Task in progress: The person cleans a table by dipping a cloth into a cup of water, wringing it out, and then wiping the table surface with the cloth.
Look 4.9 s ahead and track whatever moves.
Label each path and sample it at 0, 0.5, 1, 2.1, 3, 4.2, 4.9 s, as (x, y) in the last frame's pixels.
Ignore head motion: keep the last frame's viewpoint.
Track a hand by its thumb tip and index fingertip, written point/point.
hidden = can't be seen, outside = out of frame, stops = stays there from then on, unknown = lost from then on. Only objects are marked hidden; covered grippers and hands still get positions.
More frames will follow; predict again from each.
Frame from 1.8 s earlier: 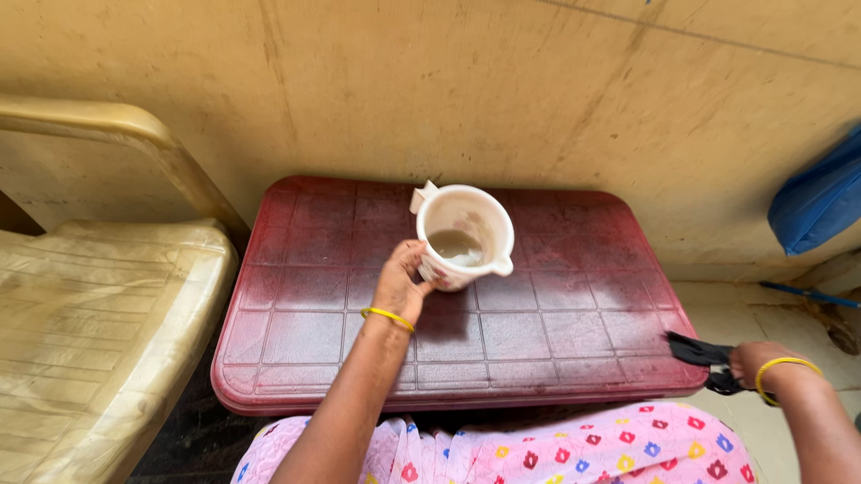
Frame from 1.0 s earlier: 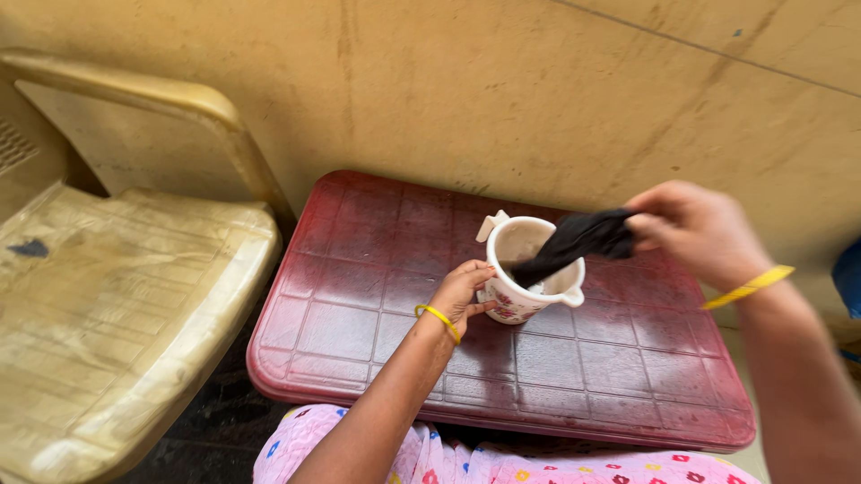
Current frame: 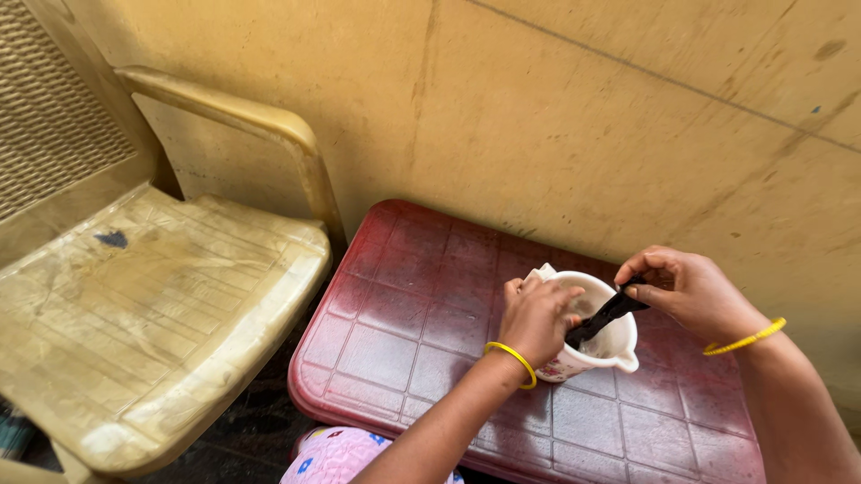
white floral plastic mug: (584, 331) (584, 331) (584, 331) (584, 331) (584, 331) (578, 333) (725, 306)
black cloth: (605, 313) (585, 313) (603, 304) (608, 311) (611, 302) (478, 266) (483, 294)
left hand: (578, 321)/(580, 295) (587, 308)/(589, 299) (567, 305)/(579, 266) (590, 325)/(594, 311) (602, 303)/(602, 307) (474, 268)/(480, 259) (476, 297)/(470, 286)
right hand: (629, 293)/(621, 285) (609, 338)/(603, 300) (616, 314)/(611, 295) (615, 304)/(612, 308) (612, 309)/(611, 289) (561, 367)/(568, 348) (728, 322)/(737, 316)

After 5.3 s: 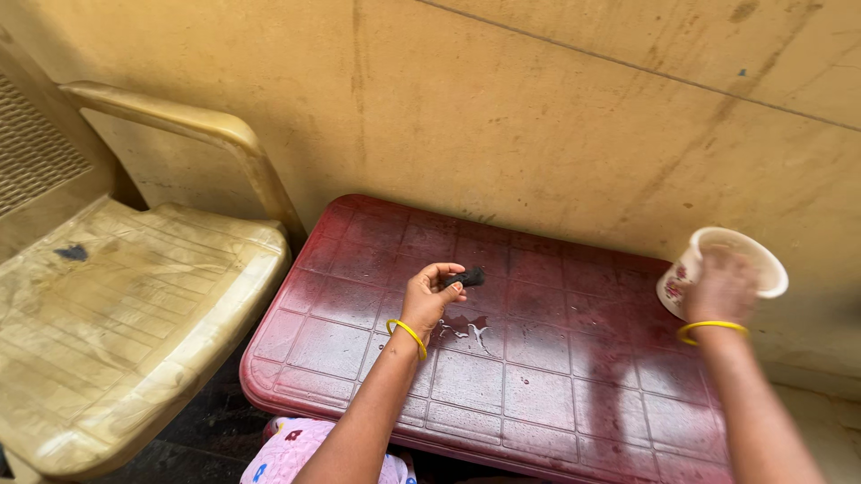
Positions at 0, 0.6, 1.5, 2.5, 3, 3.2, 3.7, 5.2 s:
black cloth: (464, 278) (503, 335) (524, 329) (395, 291) (389, 306) (389, 306) (509, 341) (531, 268)
left hand: (462, 287)/(462, 271) (503, 307)/(500, 312) (512, 337)/(518, 328) (381, 271)/(378, 276) (456, 335)/(469, 327) (508, 365)/(525, 358) (490, 351)/(492, 342) (392, 303)/(395, 274)
right hand: (674, 287)/(690, 260) (518, 353)/(521, 342) (551, 327)/(553, 311) (556, 324)/(564, 329) (577, 330)/(579, 330) (575, 326)/(577, 326) (572, 330)/(573, 328) (475, 249)/(487, 243)

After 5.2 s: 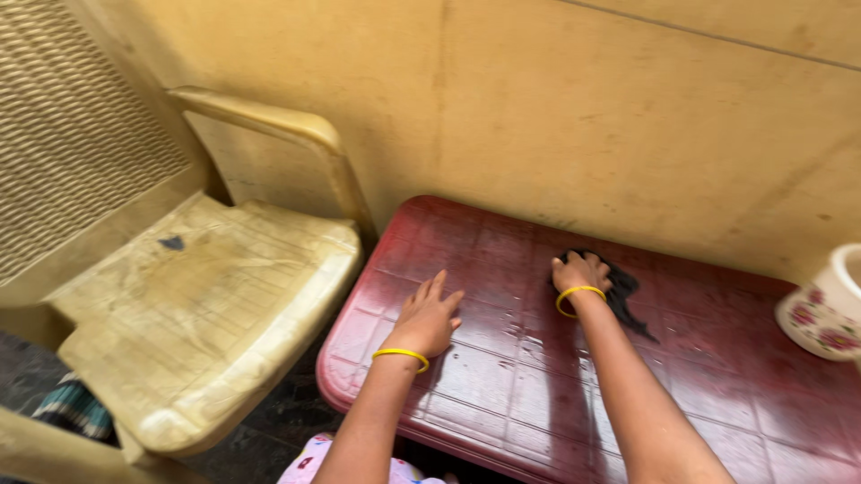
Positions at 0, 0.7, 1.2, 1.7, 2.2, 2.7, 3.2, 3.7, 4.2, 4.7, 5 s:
black cloth: (612, 288) (539, 350) (781, 391) (655, 315) (498, 335) (806, 429) (475, 394) (615, 381) (375, 286) (431, 242) (642, 303)
left hand: (457, 317)/(460, 286) (484, 327)/(493, 304) (512, 360)/(521, 328) (517, 328)/(515, 301) (495, 310)/(492, 293) (500, 351)/(504, 323) (464, 322)/(464, 296) (641, 441)/(651, 402) (409, 309)/(390, 289) (502, 236)/(470, 225) (717, 392)/(699, 357)
right hand: (546, 263)/(559, 257) (549, 403)/(542, 376) (822, 376)/(823, 355) (619, 312)/(620, 304) (526, 364)/(517, 346) (784, 462)/(777, 439) (501, 418)/(476, 389) (738, 377)/(741, 359) (748, 377)/(749, 360) (739, 381)/(741, 364) (774, 383)/(774, 370)

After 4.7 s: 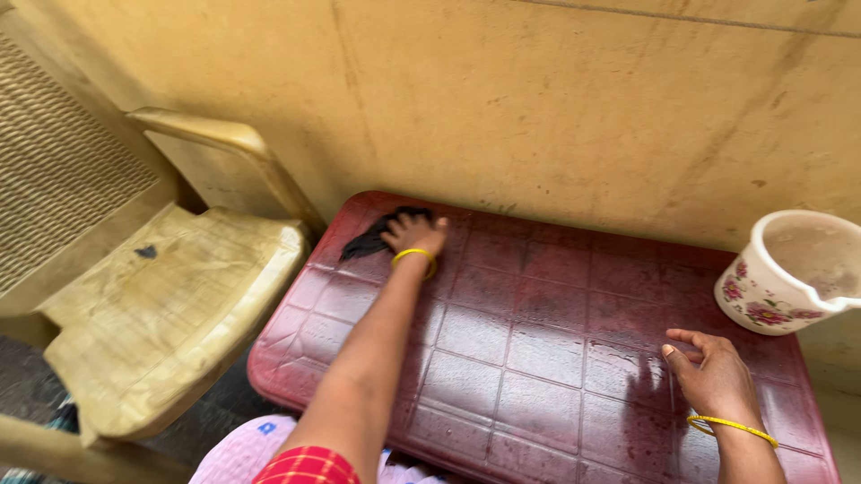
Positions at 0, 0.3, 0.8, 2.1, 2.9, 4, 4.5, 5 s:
black cloth: (383, 233) (580, 278) (450, 297) (444, 304) (703, 462) (474, 280) (644, 455) (359, 330)
left hand: (446, 222)/(419, 213) (645, 363)/(636, 329) (441, 345)/(442, 312) (398, 291)/(393, 275) outside (509, 307)/(505, 299) (566, 463)/(586, 450) (347, 322)/(350, 318)
right hand: (667, 350)/(674, 333) (704, 351)/(708, 338) (709, 351)/(711, 340) (697, 363)/(699, 347) outside (783, 334)/(777, 324) (791, 342)/(786, 333) (753, 332)/(746, 324)

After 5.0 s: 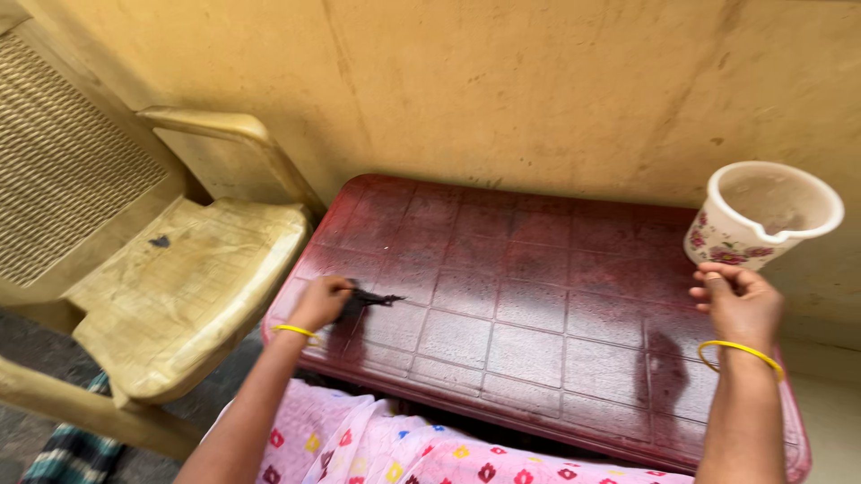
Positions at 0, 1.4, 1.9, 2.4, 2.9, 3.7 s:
black cloth: (362, 300) (486, 187) (347, 240) (549, 319) (477, 228) (558, 405)
left hand: (351, 293)/(353, 289) (376, 246)/(362, 226) (335, 231)/(324, 225) (361, 242)/(353, 233) (344, 231)/(334, 223) (384, 236)/(376, 224)
right hand: (710, 272)/(705, 266) (444, 194)/(467, 176) (337, 278)/(322, 267) (558, 293)/(544, 296) (478, 243)/(469, 232) (595, 429)/(586, 430)

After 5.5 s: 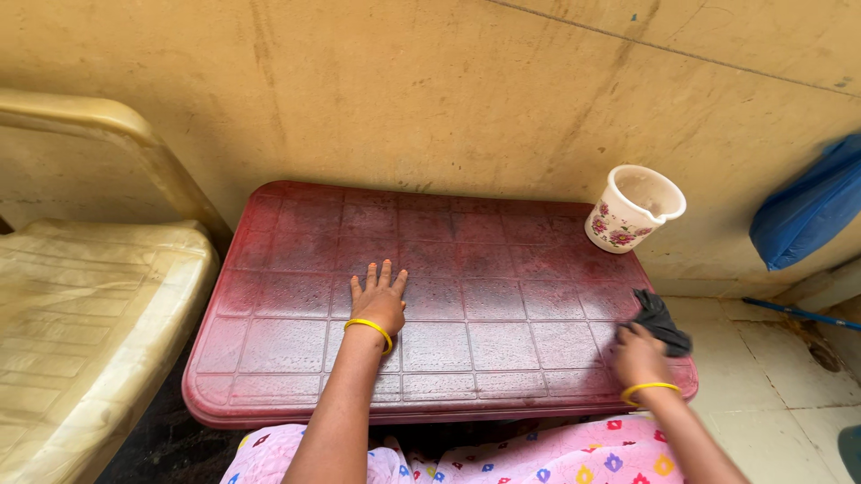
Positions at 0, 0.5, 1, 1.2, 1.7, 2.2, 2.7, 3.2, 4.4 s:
white floral plastic mug: (632, 210) (632, 210) (632, 210) (632, 210) (632, 210) (632, 210) (632, 210) (634, 213) (615, 294)
black cloth: (658, 325) (372, 330) (499, 240) (486, 223) (253, 326) (593, 322) hidden hidden (601, 306)
left hand: (401, 304)/(404, 271) (360, 275)/(364, 255) (326, 274)/(328, 255) (316, 260)/(312, 236) (293, 244)/(285, 222) (336, 269)/(332, 243) (580, 267)/(596, 234) (625, 230)/(640, 223) (610, 289)/(620, 297)
right hand: (619, 343)/(616, 327) (370, 375)/(350, 366) (506, 229)/(505, 225) (436, 227)/(439, 219) (328, 356)/(315, 360) (631, 324)/(618, 322) (544, 317)/(544, 310) (615, 332)/(619, 336) (724, 262)/(720, 255)

